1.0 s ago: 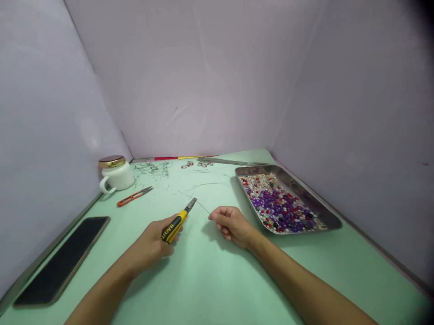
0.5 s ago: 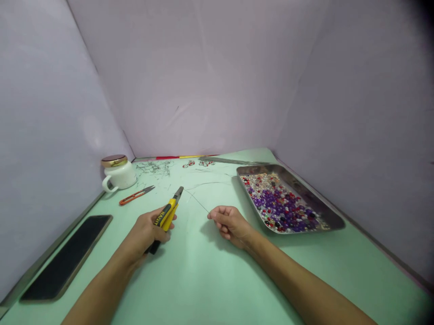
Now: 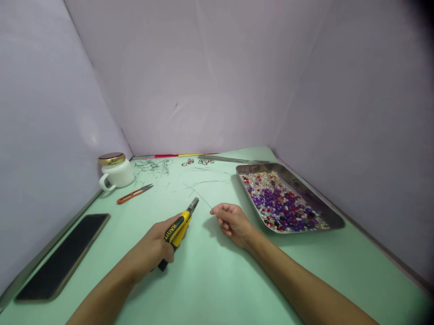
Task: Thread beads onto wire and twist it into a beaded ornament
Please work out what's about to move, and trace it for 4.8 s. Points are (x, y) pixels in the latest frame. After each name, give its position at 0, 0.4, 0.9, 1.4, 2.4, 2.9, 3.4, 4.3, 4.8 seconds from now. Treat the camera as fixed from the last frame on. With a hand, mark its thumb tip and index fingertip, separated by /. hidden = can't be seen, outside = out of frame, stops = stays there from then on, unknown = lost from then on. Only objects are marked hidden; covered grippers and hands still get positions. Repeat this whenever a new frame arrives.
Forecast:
yellow and black pliers: (181, 225) (182, 227) (182, 224) (181, 227) (185, 229) (189, 233) (189, 236) (185, 231) (180, 226)
long thin wire: (203, 199) (201, 202) (201, 203) (202, 204) (199, 202) (200, 204) (201, 206) (204, 207) (201, 204)
left hand: (169, 258)/(184, 237) (171, 258)/(183, 239) (173, 255)/(185, 239) (179, 252)/(188, 238) (173, 254)/(192, 239) (177, 266)/(190, 251) (190, 256)/(194, 247) (182, 259)/(184, 251) (176, 251)/(176, 246)
right hand: (213, 210)/(213, 213) (211, 212)/(211, 216) (211, 212)/(211, 216) (212, 212)/(213, 217) (209, 212)/(208, 218) (209, 211)/(210, 216) (209, 214)/(210, 217) (220, 198)/(207, 211) (225, 194)/(208, 206)

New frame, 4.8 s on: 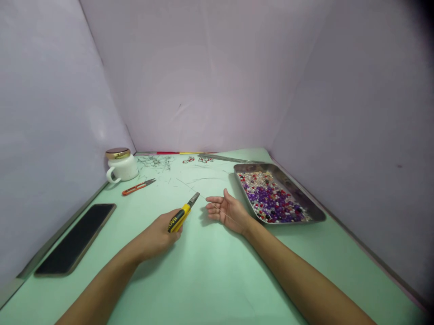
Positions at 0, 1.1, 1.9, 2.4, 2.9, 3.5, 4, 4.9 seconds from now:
left hand: (179, 235)/(179, 231) (180, 241)/(184, 232) (176, 243)/(185, 235) (173, 247)/(184, 236) (174, 249)/(183, 235) (174, 250)/(185, 235) (172, 249)/(183, 236) (172, 239)/(186, 212)
right hand: (223, 189)/(208, 199) (210, 207)/(203, 204) (208, 206)/(206, 209) stops

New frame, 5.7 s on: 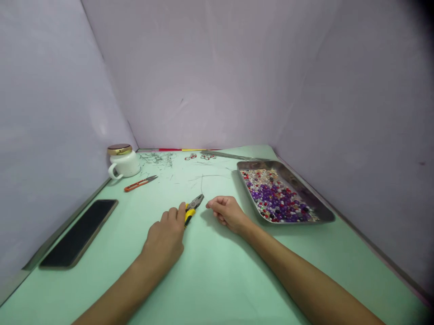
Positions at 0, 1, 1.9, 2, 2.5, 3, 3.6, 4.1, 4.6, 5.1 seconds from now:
yellow and black pliers: (189, 213) (187, 212) (187, 213) (187, 215) (187, 214) (180, 213) (181, 209) (183, 211) (185, 207) (184, 214)
left hand: (171, 237)/(185, 206) (167, 237)/(185, 207) (169, 238)/(186, 210) (174, 239)/(190, 218) (175, 236)/(191, 216) (179, 238)/(189, 226) (177, 234)/(186, 223) (179, 237)/(188, 224) (167, 231)/(182, 202) (182, 236)/(194, 221)

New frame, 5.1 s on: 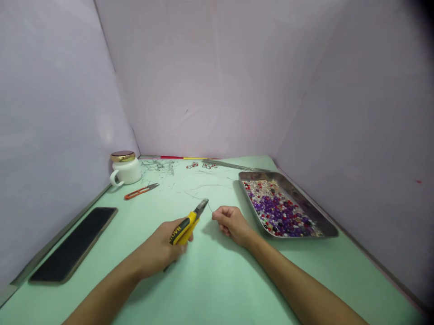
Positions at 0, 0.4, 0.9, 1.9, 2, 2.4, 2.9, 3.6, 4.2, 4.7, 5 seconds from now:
yellow and black pliers: (188, 225) (185, 218) (183, 217) (184, 215) (185, 215) (185, 229) (183, 215) (183, 217) (186, 228) (182, 219) (188, 230)
long thin wire: (208, 203) (201, 202) (202, 200) (198, 201) (198, 201) (212, 205) (199, 201) (199, 203) (212, 206) (200, 202) (214, 207)
left hand: (186, 249)/(198, 233) (175, 242)/(188, 224) (175, 242)/(189, 224) (166, 239)/(181, 209) (167, 240)/(181, 210) (173, 252)/(197, 231) (167, 239)/(182, 211) (166, 241)/(181, 211) (177, 249)/(198, 231) (176, 243)/(188, 227) (177, 252)/(200, 231)

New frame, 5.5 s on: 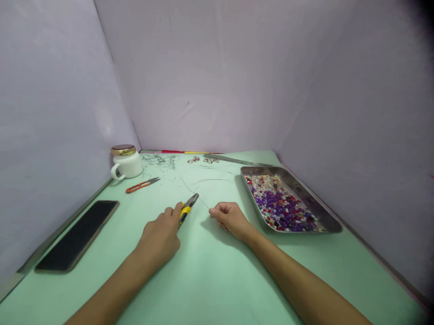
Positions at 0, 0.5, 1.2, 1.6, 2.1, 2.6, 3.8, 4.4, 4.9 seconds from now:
yellow and black pliers: (185, 212) (182, 215) (183, 217) (183, 210) (184, 220) (183, 213) hidden (184, 242) (185, 245)
long thin wire: (199, 197) (204, 195) (209, 197) (199, 197) (211, 200) (199, 197) (208, 204) (212, 197) (213, 197)
left hand: (168, 234)/(183, 206) (183, 239)/(193, 226) (177, 236)/(197, 218) (167, 233)/(182, 204) (173, 238)/(198, 220) (170, 235)/(183, 211) unknown
right hand: (209, 210)/(214, 218) (212, 208)/(215, 217) (213, 208)/(215, 217) (208, 210)/(213, 219) (212, 209)/(215, 218) (208, 209)/(213, 218) (211, 206)/(208, 216) (216, 202)/(213, 211) (216, 202)/(213, 211)

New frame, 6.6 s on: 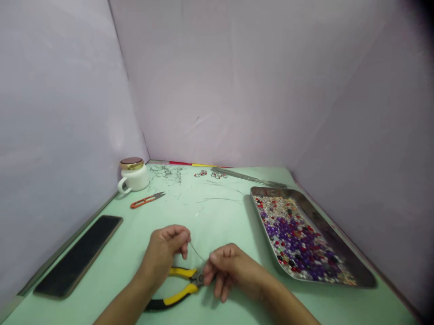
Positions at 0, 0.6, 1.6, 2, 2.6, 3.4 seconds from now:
yellow and black pliers: (178, 284) (178, 284) (193, 260) (197, 263) stops
long thin wire: (199, 255) (204, 262) (215, 222) (217, 222) (211, 225) (211, 226)
short thin wire piece: (193, 248) (188, 238) (189, 233) stops
left hand: (190, 233)/(189, 239) (184, 224)/(183, 225) (176, 288)/(186, 284) (188, 296)/(199, 286) (185, 295)/(198, 289) (188, 294)/(199, 290)
right hand: (209, 254)/(206, 275) (210, 257)/(208, 263) (226, 241)/(227, 245) (228, 240)/(230, 247) (224, 242)/(226, 248) (224, 243)/(226, 249)

